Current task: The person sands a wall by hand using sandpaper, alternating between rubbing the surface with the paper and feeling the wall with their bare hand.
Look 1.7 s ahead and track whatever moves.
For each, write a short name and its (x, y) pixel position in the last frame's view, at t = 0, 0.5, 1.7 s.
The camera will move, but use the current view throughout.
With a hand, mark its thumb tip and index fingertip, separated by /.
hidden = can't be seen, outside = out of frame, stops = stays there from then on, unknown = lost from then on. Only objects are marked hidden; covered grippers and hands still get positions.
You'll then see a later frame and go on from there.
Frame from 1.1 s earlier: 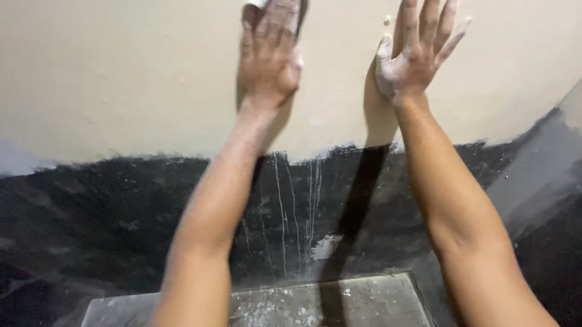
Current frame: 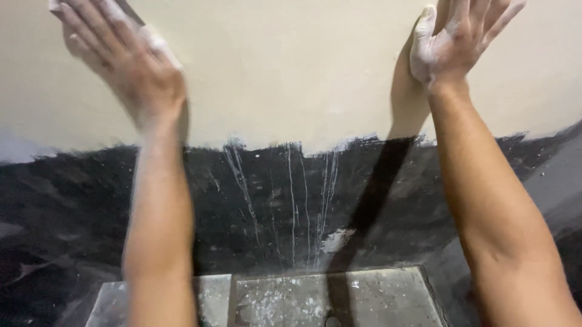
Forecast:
folded sheet of sandpaper: (96, 20) (283, 23) (260, 39)
left hand: (138, 36)/outside (299, 58)/(295, 21) (297, 58)/(278, 16)
right hand: (427, 12)/outside (432, 15)/outside (444, 19)/outside

